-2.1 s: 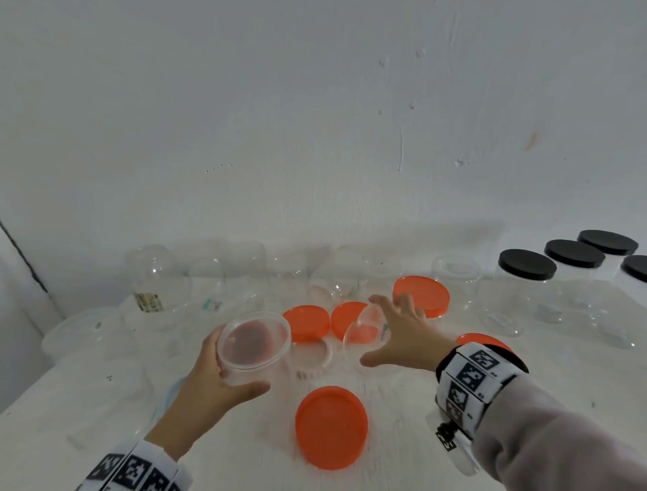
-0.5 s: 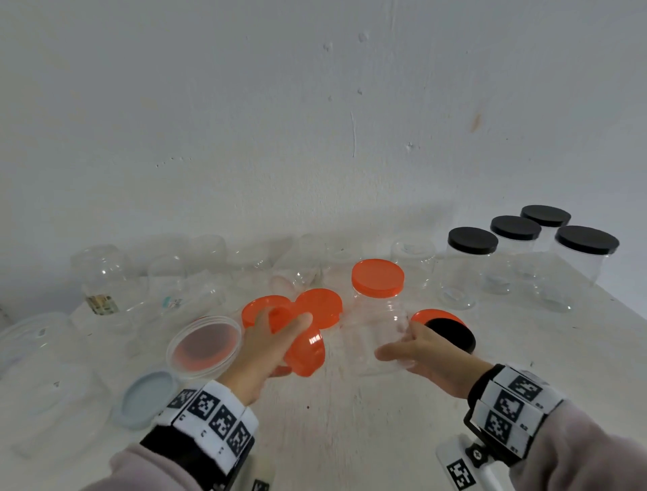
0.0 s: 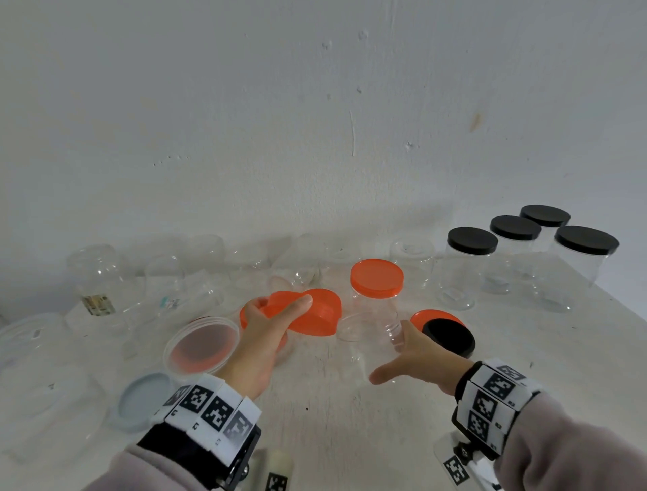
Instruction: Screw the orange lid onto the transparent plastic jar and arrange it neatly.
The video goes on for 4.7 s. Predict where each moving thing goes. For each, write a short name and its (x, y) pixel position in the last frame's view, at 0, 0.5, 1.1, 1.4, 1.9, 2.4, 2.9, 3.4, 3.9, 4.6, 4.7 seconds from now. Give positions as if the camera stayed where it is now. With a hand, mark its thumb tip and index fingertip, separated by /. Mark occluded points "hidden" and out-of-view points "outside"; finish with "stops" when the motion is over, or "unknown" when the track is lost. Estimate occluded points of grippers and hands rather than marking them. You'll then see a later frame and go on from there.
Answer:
transparent plastic jar: (368, 345) (363, 353) (350, 383) (344, 385) stops
orange lid: (286, 310) (324, 306) (352, 342) (346, 344) (341, 354) stops
left hand: (314, 297)/(276, 294) (328, 305)/(304, 290) (369, 374)/(330, 305) (357, 384)/(318, 311) (354, 393)/(326, 326) (353, 394)/(327, 322) (355, 394)/(327, 328) stops
right hand: (366, 381)/(384, 330) (365, 393)/(374, 333) (359, 396)/(370, 339) (356, 370)/(360, 295) (339, 388)/(313, 324) (355, 383)/(306, 335) (325, 387)/(319, 320) (326, 385)/(324, 320) (329, 383)/(331, 321) (342, 393)/(312, 325) (337, 390)/(314, 325)

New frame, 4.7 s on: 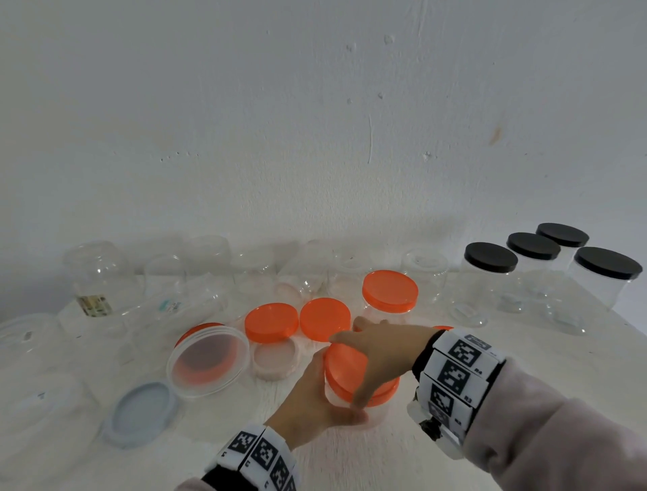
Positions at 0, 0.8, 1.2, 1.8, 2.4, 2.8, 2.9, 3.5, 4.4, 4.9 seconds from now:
transparent plastic jar: (360, 409) (375, 405) (403, 240) (382, 242) (387, 269) stops
orange lid: (361, 375) (376, 369) (423, 229) (389, 230) (389, 254) stops
orange lid: (326, 319) (326, 319) (326, 319) (330, 312) (330, 314) (332, 313) (332, 311) (325, 287) (349, 329) (374, 352)
transparent plastic jar: (425, 274) (425, 274) hidden hidden hidden (428, 253) (431, 248) (421, 220) (372, 360) (376, 392)
left hand: (370, 417)/(340, 343) (355, 412)/(334, 341) (325, 353)/(307, 317) (347, 322)/(314, 291) (350, 328)/(310, 293) (351, 327)/(309, 295) (352, 324)/(309, 295) (351, 271)/(304, 278) (374, 346)/(328, 297) (395, 385)/(358, 313)
right hand: (352, 412)/(327, 339) (358, 398)/(358, 325) (400, 245)/(426, 195) (376, 247)/(390, 211) (386, 268)/(397, 240) (416, 288)/(426, 261) (421, 275)/(430, 248) (404, 237)/(442, 212) (370, 410)/(377, 342) (365, 414)/(363, 342)

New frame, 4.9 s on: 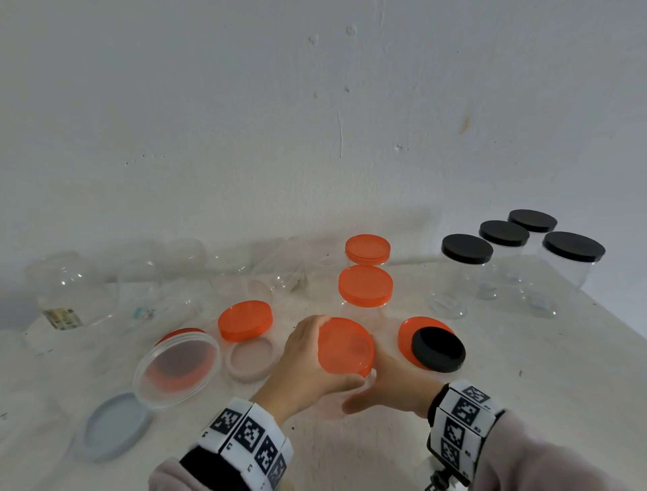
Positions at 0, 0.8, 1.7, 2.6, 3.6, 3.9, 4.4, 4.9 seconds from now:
orange lid: (345, 348) (331, 360) stops
left hand: (365, 380)/(330, 310) (342, 402)/(316, 338) stops
right hand: (337, 411)/(335, 339) (324, 398)/(305, 323) (317, 398)/(305, 332) (349, 400)/(303, 336) (341, 403)/(302, 336) (324, 408)/(305, 327) (323, 401)/(295, 335) (325, 399)/(294, 335)

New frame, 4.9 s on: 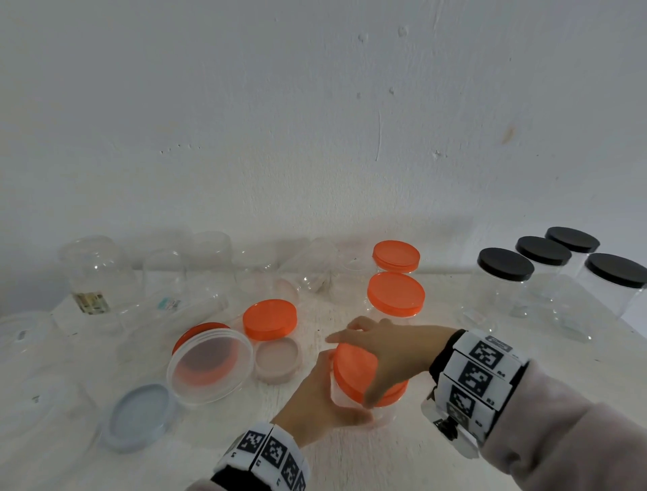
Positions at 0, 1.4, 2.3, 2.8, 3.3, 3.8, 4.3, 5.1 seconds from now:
right hand: (361, 411)/(326, 340) (355, 406)/(331, 337) (352, 408)/(333, 334) (358, 412)/(329, 338) (356, 411)/(331, 337) (347, 406)/(329, 337) (346, 398)/(336, 333) (333, 380)/(351, 326)

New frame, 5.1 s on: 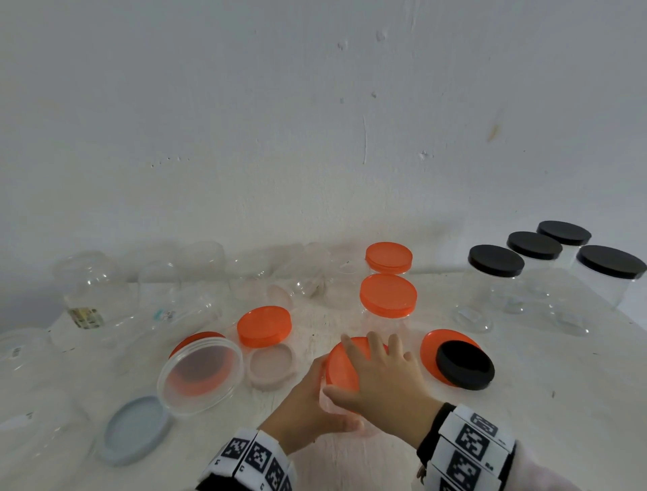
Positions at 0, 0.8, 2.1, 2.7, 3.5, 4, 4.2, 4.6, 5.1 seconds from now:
clear container with translucent lid: (203, 386) (203, 386) (330, 313) (334, 300) stops
orange lid: (359, 368) (365, 374) (434, 352) (428, 337) (422, 334) (410, 338) (393, 329) (392, 320) (392, 320)
transparent plastic jar: (354, 408) (355, 414) (414, 395) (412, 383) (404, 383) (399, 383) (384, 371) (385, 353) (387, 354)
transparent plastic jar: (345, 278) (345, 278) (345, 278) (345, 278) (350, 261) (317, 184) (295, 205) (260, 279) (250, 334)
left hand: (366, 426)/(340, 350) (356, 415)/(340, 359) (358, 337)/(330, 285) (359, 279)/(342, 255) (356, 278)/(345, 249) (326, 189)/(306, 138) (289, 197)/(274, 160) (212, 268)/(245, 258) (213, 319)/(254, 340)
right hand: (325, 384)/(343, 329) (327, 394)/(340, 335) (386, 369)/(399, 322) (382, 370)/(392, 318) (383, 347)/(400, 352) (380, 381)/(388, 318) (359, 361)/(377, 310) (379, 303)/(402, 283) (423, 372)/(445, 327)

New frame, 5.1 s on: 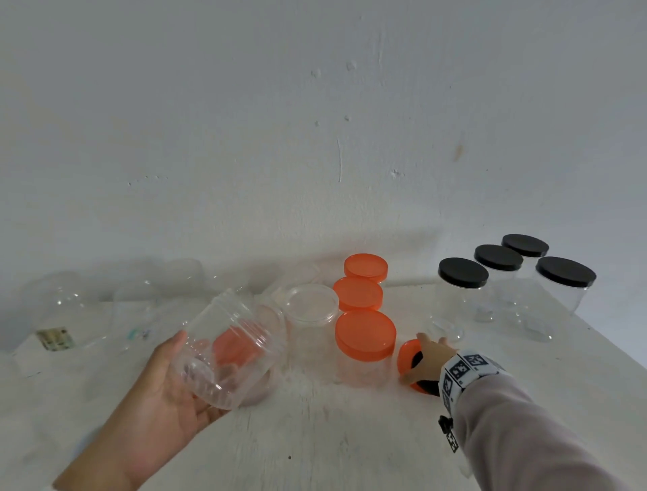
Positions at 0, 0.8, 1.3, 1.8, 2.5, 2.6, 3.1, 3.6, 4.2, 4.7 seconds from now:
transparent plastic jar: (224, 350) (260, 406) (313, 407) (323, 422) (318, 438) (317, 439) stops
orange lid: (410, 362) (410, 308) (344, 368) (349, 389) (323, 401) (322, 402) stops
left hand: (186, 336)/(227, 356) (253, 448)/(245, 383) (314, 463)/(293, 377) (323, 475)/(311, 379) (324, 462)/(312, 383) (323, 462)/(309, 378) stops
right hand: (398, 383)/(419, 337) (391, 337)/(421, 274) (338, 396)/(325, 321) (343, 420)/(321, 342) (323, 439)/(287, 360) (323, 441)/(284, 364) (318, 450)/(284, 372) (304, 447)/(282, 374) (290, 438)/(294, 369) (287, 433)/(293, 369)

